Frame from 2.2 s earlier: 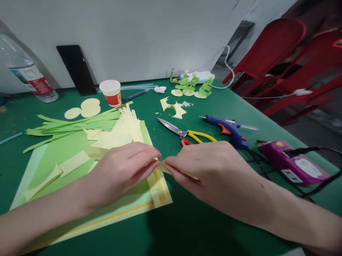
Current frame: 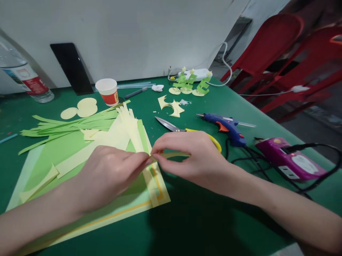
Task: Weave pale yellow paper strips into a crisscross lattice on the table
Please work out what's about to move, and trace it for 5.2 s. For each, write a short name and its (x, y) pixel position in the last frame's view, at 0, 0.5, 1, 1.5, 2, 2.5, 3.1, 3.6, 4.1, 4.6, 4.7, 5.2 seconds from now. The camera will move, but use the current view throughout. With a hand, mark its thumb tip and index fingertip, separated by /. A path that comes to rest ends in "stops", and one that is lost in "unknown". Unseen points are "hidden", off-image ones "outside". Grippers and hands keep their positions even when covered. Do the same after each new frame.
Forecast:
folded pale yellow paper sheet: (155, 156) (155, 133) (150, 155) (149, 150) (140, 136) (165, 109) (162, 142) (169, 152) (183, 129) (157, 133) (154, 134) (141, 124)
left hand: (146, 164)/(140, 164) (131, 161)/(125, 167) (134, 166)/(131, 168) (130, 172)/(134, 167) unknown
right hand: (158, 152)/(153, 159) (175, 122)/(172, 127) (161, 144)/(158, 146) (166, 144)/(163, 150) (183, 108)/(182, 111) (225, 75)/(217, 75) (177, 137)/(177, 147) (167, 148)/(164, 157) (193, 122)/(190, 125) (166, 131)/(154, 121) (165, 136)/(150, 121) (142, 159)/(147, 117)

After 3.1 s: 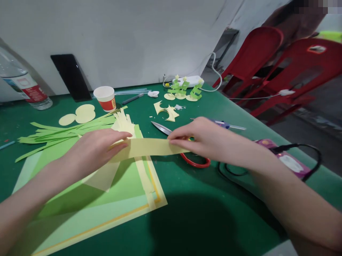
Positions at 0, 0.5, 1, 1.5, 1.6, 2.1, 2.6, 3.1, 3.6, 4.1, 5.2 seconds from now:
folded pale yellow paper sheet: (158, 146) (165, 156) (178, 134) (153, 138) (150, 140) (137, 130) (146, 145) (141, 147) (142, 132) (148, 143) (115, 143)
left hand: (128, 145)/(132, 140) (131, 147)/(133, 151) (109, 129)/(108, 131) (132, 130)/(139, 135) (133, 133)/(136, 137) (136, 142)/(135, 149) (123, 131)/(127, 135) (135, 145)/(137, 133) (121, 147)/(134, 126) (144, 167)/(155, 135) unknown
right hand: (171, 142)/(172, 152) (163, 152)/(160, 161) (186, 127)/(184, 130) (162, 136)/(150, 127) (160, 141)/(147, 127) (139, 163)/(143, 124) (164, 140)/(159, 139) (140, 168)/(128, 150) (169, 134)/(165, 132) (154, 160)/(143, 168) (155, 170)/(152, 176)

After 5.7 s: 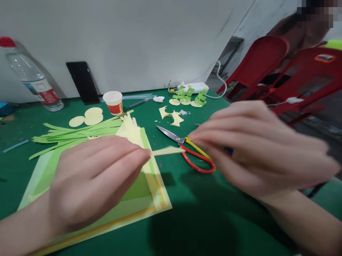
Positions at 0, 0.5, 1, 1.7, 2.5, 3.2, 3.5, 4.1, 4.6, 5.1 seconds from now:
folded pale yellow paper sheet: (150, 154) (151, 194) (160, 169) (159, 179) (197, 149) (210, 169) (195, 162) (199, 160) (186, 166) (184, 143)
left hand: (139, 162)/(144, 158) (177, 153)/(173, 160) (167, 147)/(155, 162) (166, 163)/(160, 175) (121, 115)/(128, 116) (157, 161)/(158, 163) (145, 147)/(145, 150) (125, 123)/(125, 125) (153, 155)/(156, 158) (125, 112)/(137, 126)
right hand: (194, 137)/(193, 142) (184, 143)/(183, 152) (197, 111)/(197, 114) (174, 155)/(169, 157) (185, 137)/(181, 144) (165, 160)/(176, 173) (172, 151)/(173, 162) (182, 150)/(180, 159) (169, 154)/(169, 165) (187, 133)/(186, 138)

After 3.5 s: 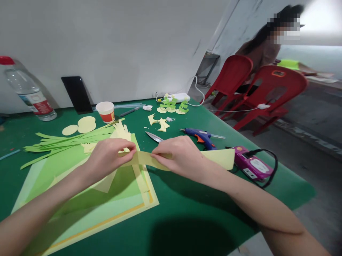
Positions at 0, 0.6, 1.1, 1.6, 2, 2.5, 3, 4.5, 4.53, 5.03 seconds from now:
folded pale yellow paper sheet: (174, 161) (177, 159) (167, 165) (164, 146) (155, 157) (161, 159) (151, 138) (149, 157) stops
left hand: (133, 151)/(134, 154) (116, 131)/(117, 133) (141, 157)/(143, 160) (116, 122)/(127, 133) (139, 154)/(127, 167) (140, 155)/(135, 169) (103, 121)/(106, 128) (141, 160)/(138, 162) (142, 162)/(139, 164) (141, 158)/(138, 165)
right hand: (155, 153)/(157, 162) (163, 151)/(163, 160) (153, 156)/(154, 165) (166, 137)/(167, 142) (154, 146)/(152, 151) (157, 150)/(154, 155) (171, 129)/(171, 134) (154, 150)/(148, 148) (152, 153)/(146, 152) (152, 155)/(150, 158)

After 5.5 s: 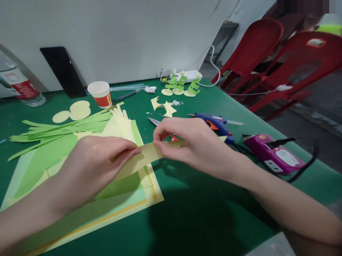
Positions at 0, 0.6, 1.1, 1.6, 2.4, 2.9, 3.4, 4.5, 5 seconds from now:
folded pale yellow paper sheet: (150, 153) (144, 154) (143, 161) (130, 136) (152, 160) (128, 137) (138, 147) (163, 142) (216, 72)
left hand: (139, 151)/(137, 158) (134, 150)/(133, 158) (134, 155)/(133, 162) (105, 129)/(106, 132) (143, 159)/(140, 168) (107, 134)/(99, 134) (132, 143)/(132, 149) (126, 135)/(126, 138) (117, 126)/(116, 125)
right hand: (160, 143)/(160, 149) (152, 143)/(149, 143) (159, 150)/(159, 156) (194, 116)/(198, 121) (153, 157)/(152, 163) (184, 122)/(187, 128) (161, 136)/(157, 129) (161, 134)/(164, 144) (243, 68)/(232, 66)

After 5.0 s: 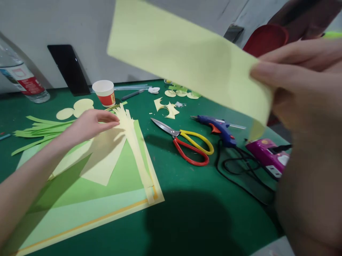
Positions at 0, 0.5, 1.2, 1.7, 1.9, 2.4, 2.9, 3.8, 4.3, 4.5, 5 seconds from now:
folded pale yellow paper sheet: (224, 75) (128, 166) (140, 151) (149, 148) (145, 151) (153, 157) (133, 152) (145, 127) (123, 132) (123, 142) (124, 169)
left hand: (121, 125)/(120, 123) (136, 119)/(153, 134) (152, 154)/(139, 147) (153, 148)/(153, 144) (144, 138)/(150, 133) (152, 151)/(153, 131) (131, 131)/(142, 119) (144, 148)/(148, 111) (121, 135)/(140, 129) (133, 147)/(143, 136) (143, 154)/(143, 155)
right hand: (252, 71)/(241, 69) (139, 150)/(138, 167) (146, 140)/(145, 127) (152, 140)/(147, 123) (154, 142)/(146, 121) (153, 131)/(147, 124) (161, 123)/(148, 117) (163, 136)/(155, 144) (167, 127)/(170, 98) (165, 136)/(160, 144) (180, 117)/(181, 128)

